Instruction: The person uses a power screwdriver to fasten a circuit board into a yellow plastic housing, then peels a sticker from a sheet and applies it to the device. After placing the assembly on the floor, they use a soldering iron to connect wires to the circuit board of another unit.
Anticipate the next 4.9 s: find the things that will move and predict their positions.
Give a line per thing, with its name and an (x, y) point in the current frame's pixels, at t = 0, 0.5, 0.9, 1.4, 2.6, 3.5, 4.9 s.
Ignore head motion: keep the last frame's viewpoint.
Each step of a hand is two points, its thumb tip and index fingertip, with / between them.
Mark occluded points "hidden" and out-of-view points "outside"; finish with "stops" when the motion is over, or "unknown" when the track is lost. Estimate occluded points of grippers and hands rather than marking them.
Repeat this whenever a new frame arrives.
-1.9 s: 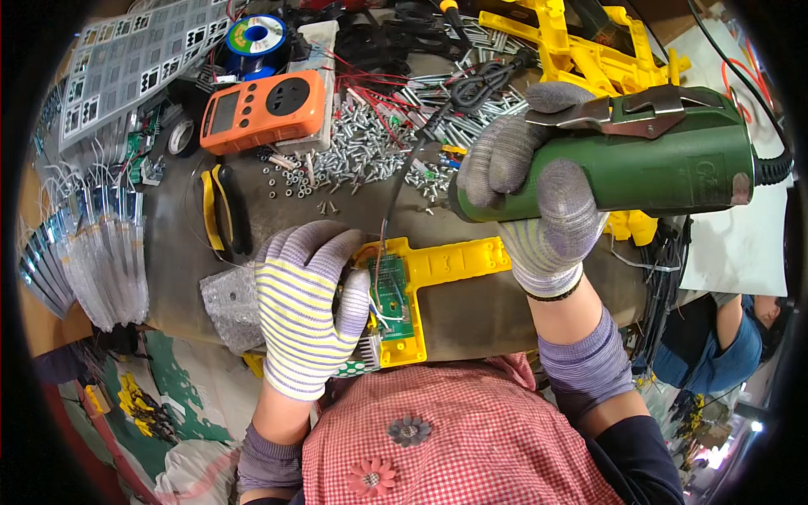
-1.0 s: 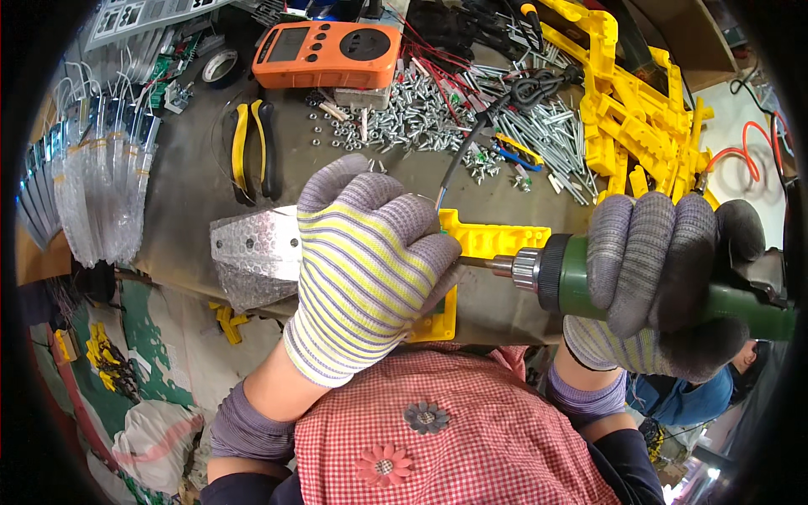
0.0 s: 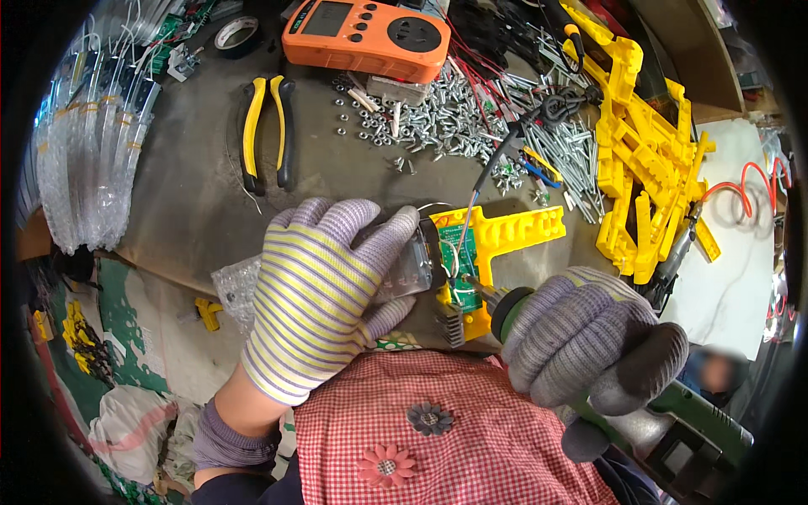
green power screwdriver: (606, 385) (624, 375) (620, 370) (623, 362) (660, 241) (631, 226) (631, 226)
yellow housing with circuit board and heating plate: (448, 268) (461, 278) (460, 275) (459, 278) (454, 260) (446, 263) (434, 228)
black power cord with plug: (558, 107) (558, 107) (558, 107) (558, 107) (558, 107) (546, 100) (566, 70)
left hand: (387, 304)/(407, 214) (448, 279)/(470, 255) (442, 281)/(460, 262) (440, 277)/(453, 259) (384, 249)/(429, 203) (357, 312)/(366, 237) outside
right hand: (611, 441)/(566, 403) (591, 437)/(596, 386) (608, 421)/(591, 390) (576, 406)/(587, 353) (649, 231)/(679, 217) (585, 93)/(580, 85) (459, 15)/(411, 14)

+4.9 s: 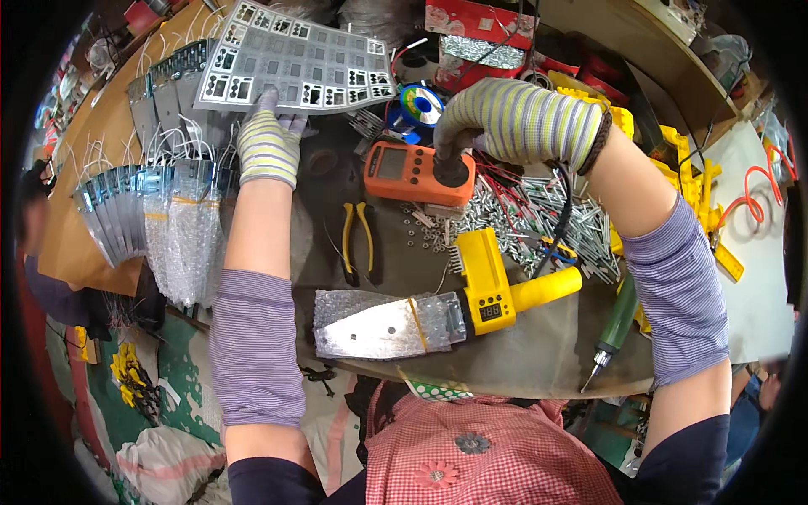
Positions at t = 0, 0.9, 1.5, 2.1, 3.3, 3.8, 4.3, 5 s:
yellow housing with circuit board and heating plate: (477, 303) (476, 304) (482, 302) (484, 300) (439, 332) (439, 332) (481, 293) (482, 295)
black power cord with plug: (555, 170) (524, 145) stops
grey sheet of panel stickers: (297, 63) (239, 113) (224, 201) (279, 216) (430, 97) (362, 155) stops
grey display panel sticker: hidden hidden hidden hidden (432, 266) (527, 304) (494, 316) (492, 315)
left hand: (267, 87)/(268, 90) (161, 174)/(191, 106) (118, 290)/(105, 256) (190, 279)/(181, 239) (348, 160)/(330, 103) (419, 304)/(393, 257) (457, 354)/(435, 297) (459, 355)/(436, 298)
right hand: (478, 143)/(446, 147) (521, 309)/(508, 296) (531, 315)/(515, 290) (540, 309)/(529, 285) (456, 293)/(461, 275) (543, 292)/(546, 282) (508, 310)/(516, 297) (507, 310)/(515, 299)

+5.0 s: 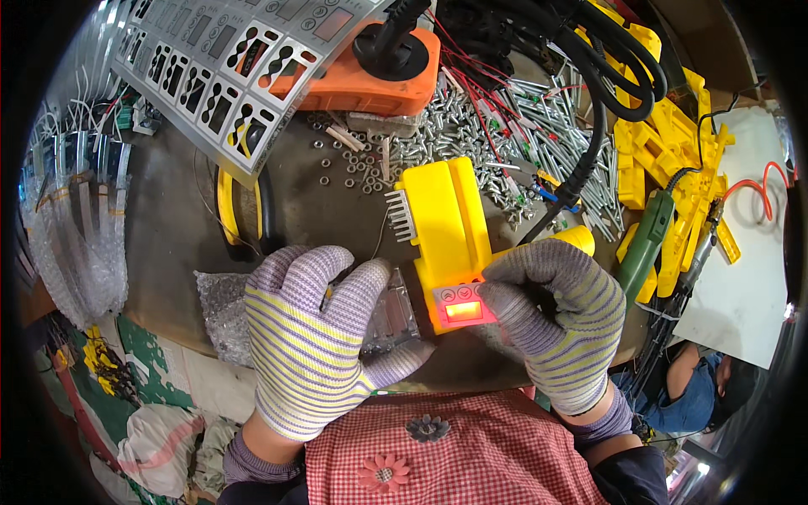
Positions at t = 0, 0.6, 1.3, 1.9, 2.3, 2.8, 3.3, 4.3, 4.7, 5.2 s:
yellow housing with circuit board and heating plate: (448, 275) (445, 271) (450, 273) (454, 281) (444, 270) (439, 285) (444, 293) (444, 293) (446, 272) (446, 288)
black power cord with plug: (593, 50) (593, 50) (593, 50) (593, 50) (530, 8) (727, 107) (694, 139) (642, 182) stops
grey display panel sticker: (463, 304) (458, 303) (459, 297) (466, 300) (464, 315) (464, 315) (464, 315) (464, 315) (460, 287) (472, 334)
green sheet of round stickers: (387, 393) (387, 393) (387, 393) (387, 393) (387, 393) (387, 393) (388, 367) (357, 374) (399, 408) (399, 408)
left hand: (414, 344)/(375, 272) (404, 353)/(421, 291) (398, 345)/(419, 285) (401, 329)/(433, 272) (352, 261)/(320, 187) (330, 321)/(297, 248) (376, 385)/(368, 371) (367, 387)/(358, 371) (351, 329)/(327, 249) (370, 346)/(352, 271)
right hand: (487, 293)/(499, 277) (480, 290)/(498, 270) (484, 316)/(465, 291) (514, 254)/(483, 207) (398, 119)/(404, 2) (577, 103)/(610, 16) (657, 288)/(645, 196) (391, 387)/(398, 377) (501, 205)/(512, 191) (620, 280)/(660, 241)

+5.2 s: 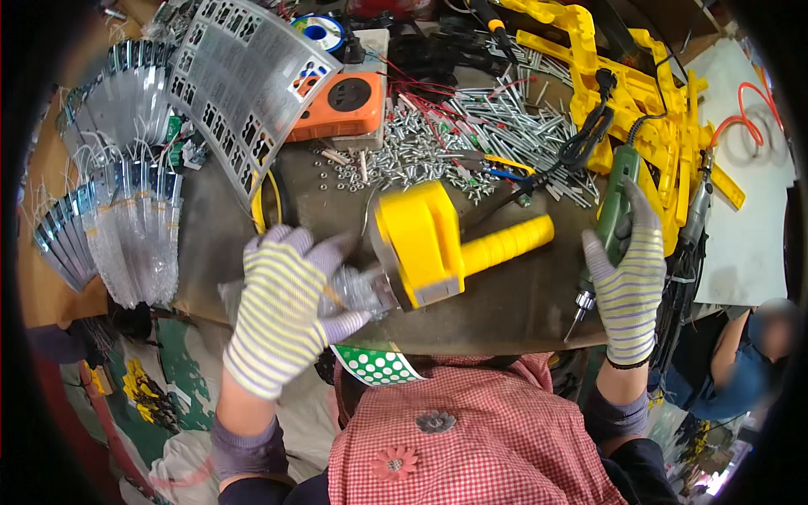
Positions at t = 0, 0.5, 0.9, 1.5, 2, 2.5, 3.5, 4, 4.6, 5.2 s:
yellow housing with circuit board and heating plate: (417, 259) (432, 314) (431, 316) (426, 319) (425, 320) (423, 317) (437, 316) (417, 310) (402, 303) (404, 306)
black power cord with plug: (586, 134) (586, 134) (586, 134) (586, 134) (586, 134) (586, 134) (586, 134) (583, 127) (558, 132) (569, 154)
left hand: (364, 316)/(343, 252) (392, 343)/(369, 279) (391, 345)/(367, 280) (394, 352)/(374, 284) (399, 351)/(381, 283) (400, 352)/(383, 282) (391, 345)/(411, 305) (371, 338)/(401, 292) (379, 272)/(397, 234) (400, 309)/(412, 286)
right hand: (595, 239)/(624, 190) (544, 189)/(547, 160) (496, 166)/(500, 143) (451, 317)/(452, 305) (434, 317)/(439, 298) (438, 324)/(441, 305) (589, 260)/(632, 205) (529, 196)/(514, 178) (511, 200)/(508, 189) (528, 248)/(525, 233)

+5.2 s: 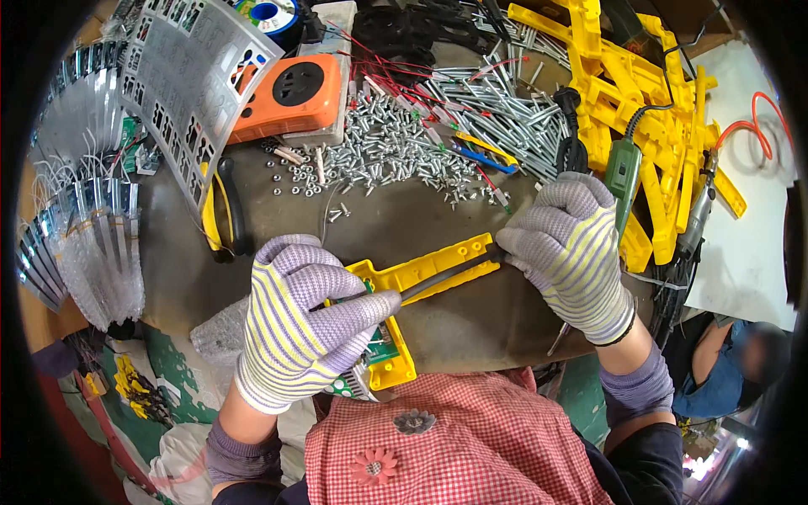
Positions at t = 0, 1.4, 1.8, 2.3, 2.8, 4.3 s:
yellow housing with circuit board and heating plate: (372, 328) (356, 315) (356, 314) (355, 314) (354, 329) (367, 315)
black power cord with plug: (571, 154) (567, 192) stops
left hand: (370, 327)/(381, 305) (316, 321)/(317, 302) (354, 345)/(316, 322) (267, 305)/(289, 280) (324, 330)/(324, 293) (344, 320)/(352, 285)
right hand: (516, 258)/(513, 242) (388, 341)/(364, 322) (384, 350)/(359, 332) (386, 353)/(364, 336) (365, 341)/(378, 335) (507, 410)/(493, 400)

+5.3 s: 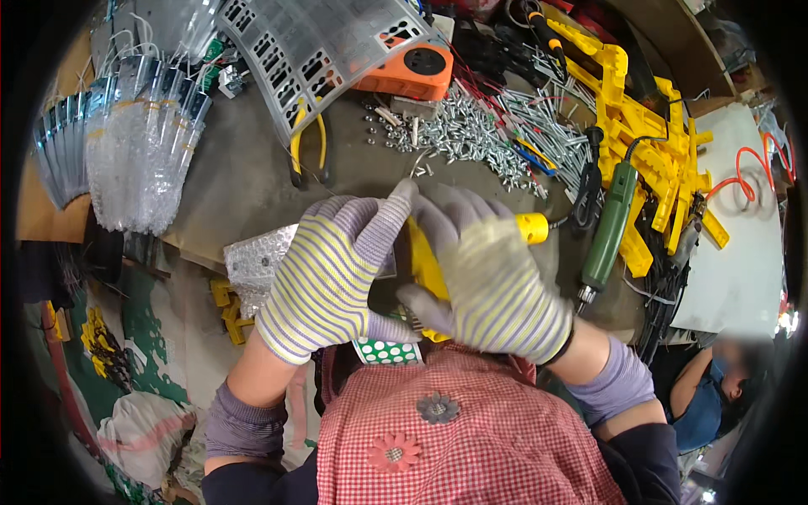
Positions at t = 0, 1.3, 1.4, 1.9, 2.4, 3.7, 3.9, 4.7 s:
yellow housing with circuit board and heating plate: (404, 265) (383, 244) (383, 242) (417, 252) stops
yellow plastic housing cover: (442, 259) (468, 235) (471, 234) (448, 256) stops
long silver screws: hidden (546, 104) (554, 107) (527, 190) (482, 211) hidden hidden hidden
short silver screw: hidden hidden hidden hidden hidden (516, 201) (521, 205) (528, 231)
left hand: (417, 337)/(413, 176) (500, 305)/(530, 241) (498, 297)/(527, 239) (517, 168)/(523, 158) (479, 215)/(497, 199) (422, 212)/(441, 195) (409, 217)/(433, 200) (420, 199)/(424, 189)
right hand: (410, 291)/(417, 194) (554, 133)/(547, 114) (559, 135)/(555, 118) (554, 222)/(541, 193) (495, 281)/(488, 267) (521, 195)/(513, 185) (525, 200)/(518, 192) (485, 344)/(483, 326)

